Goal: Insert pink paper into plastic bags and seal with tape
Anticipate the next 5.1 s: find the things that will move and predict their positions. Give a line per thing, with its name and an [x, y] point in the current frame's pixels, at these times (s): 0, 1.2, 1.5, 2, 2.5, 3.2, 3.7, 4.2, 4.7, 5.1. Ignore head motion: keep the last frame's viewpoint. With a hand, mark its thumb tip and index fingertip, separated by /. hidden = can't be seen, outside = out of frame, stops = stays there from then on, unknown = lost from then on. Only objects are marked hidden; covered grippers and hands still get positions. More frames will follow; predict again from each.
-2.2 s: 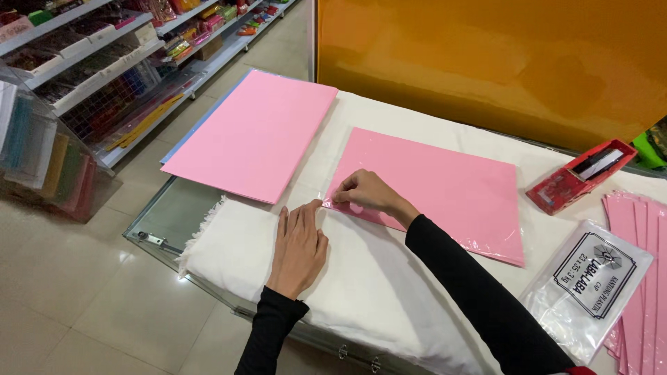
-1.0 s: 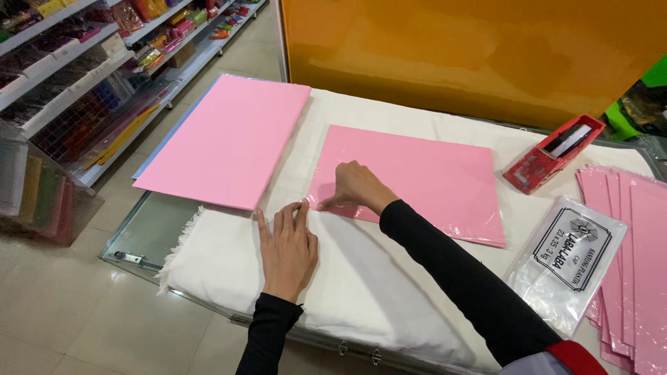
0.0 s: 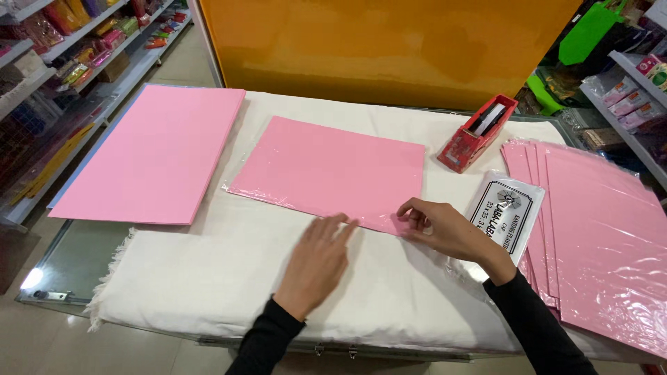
pink paper in clear plastic bag: [331, 174] [334, 171] [334, 171] [334, 170] [334, 170] [333, 171] [333, 171] [339, 171] [327, 158] [335, 160]
left hand: [342, 255]/[357, 222] [387, 256]/[397, 229] [388, 257]/[397, 229] [390, 265]/[398, 231] [389, 260]/[403, 234] [389, 261]/[405, 235] [388, 262]/[404, 236] [389, 263]/[406, 234] [336, 250]/[309, 219] [309, 237]/[307, 220]
right hand: [403, 237]/[399, 217] [464, 134]/[462, 139] [436, 150]/[432, 152] [394, 193]/[390, 200] [417, 214]/[402, 194] [418, 226]/[403, 204] [415, 232]/[410, 209] [447, 232]/[439, 206] [406, 200]/[398, 185] [406, 211]/[399, 195]

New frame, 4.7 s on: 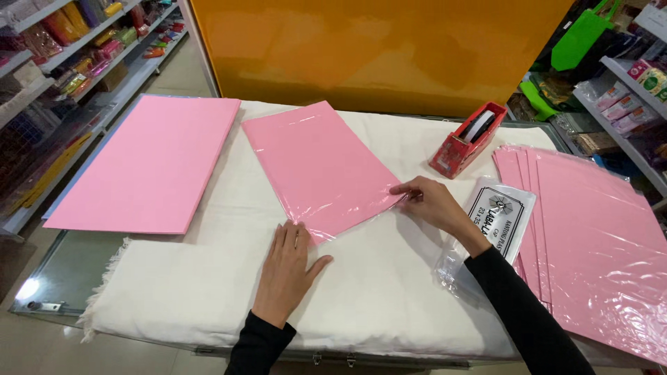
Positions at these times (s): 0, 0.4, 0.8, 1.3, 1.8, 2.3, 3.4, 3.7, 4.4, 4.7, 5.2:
pink paper in clear plastic bag: [321, 167] [328, 168] [342, 166] [350, 157] [336, 176] [335, 176] [335, 177] [336, 176] [332, 178] stops
left hand: [330, 258]/[303, 227] [303, 245]/[301, 228] [298, 228]/[297, 218] [276, 163]/[283, 155] [294, 253]/[297, 240] [286, 255]/[284, 256] [288, 262]/[304, 257] [287, 258]/[304, 255] [286, 260]/[299, 251] [283, 263]/[284, 258] [279, 255]/[277, 256]
right hand: [400, 207]/[391, 192] [399, 218]/[392, 203] [416, 186]/[412, 182] [432, 146]/[431, 138] [404, 242]/[403, 240] [407, 241]/[410, 240] [412, 249]/[406, 244] [411, 252]/[409, 243] [397, 245]/[396, 245] [405, 245]/[405, 243] [404, 242]/[407, 243]

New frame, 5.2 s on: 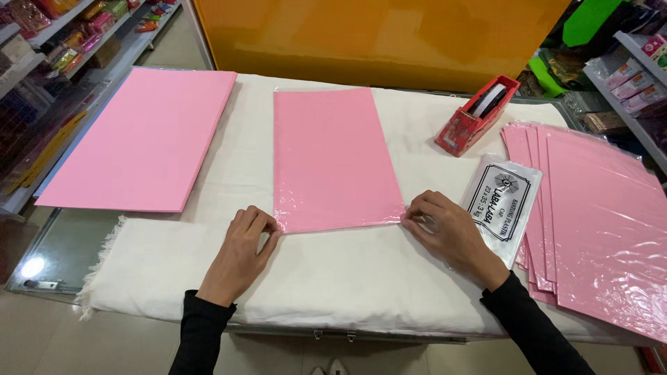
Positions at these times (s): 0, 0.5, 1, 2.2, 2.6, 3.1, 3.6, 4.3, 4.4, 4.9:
left hand: [278, 234]/[276, 234] [276, 227]/[271, 230] [350, 260]/[350, 233] [350, 252]/[352, 222] [349, 253]/[351, 223] [351, 254]/[350, 223] [350, 254]/[351, 221] stops
right hand: [406, 221]/[409, 222] [400, 219]/[408, 220] [400, 217]/[412, 206] [470, 111]/[482, 111] [444, 126]/[451, 136] [364, 156]/[361, 158] [353, 192]/[359, 206] [363, 210]/[370, 220] [358, 214]/[373, 222] [363, 217]/[378, 198]

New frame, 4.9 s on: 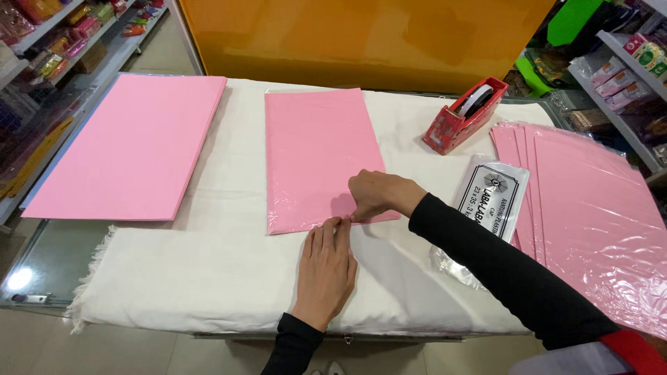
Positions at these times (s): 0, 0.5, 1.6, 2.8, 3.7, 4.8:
left hand: [348, 254]/[347, 219] [348, 254]/[348, 219] [349, 252]/[349, 216] [317, 260]/[315, 224] [309, 258]/[306, 227] [314, 254]/[317, 220]
right hand: [358, 218]/[373, 200] [359, 221]/[390, 200] [465, 102]/[472, 104] [327, 180]/[325, 189] [325, 209]/[315, 197] [326, 214]/[314, 205]

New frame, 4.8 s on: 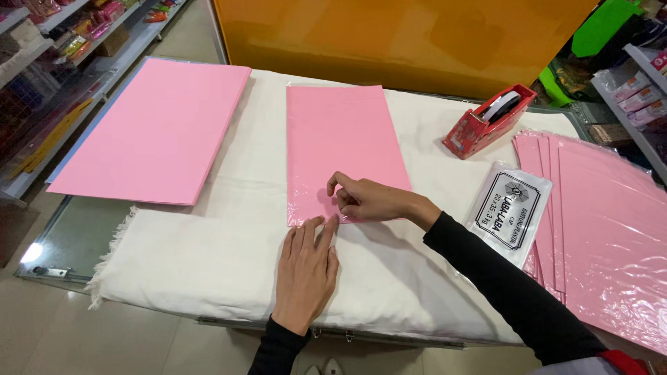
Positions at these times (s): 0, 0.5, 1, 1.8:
right hand: [345, 211]/[334, 201] [340, 220]/[347, 195] [490, 113]/[495, 124] [465, 119]/[469, 120]

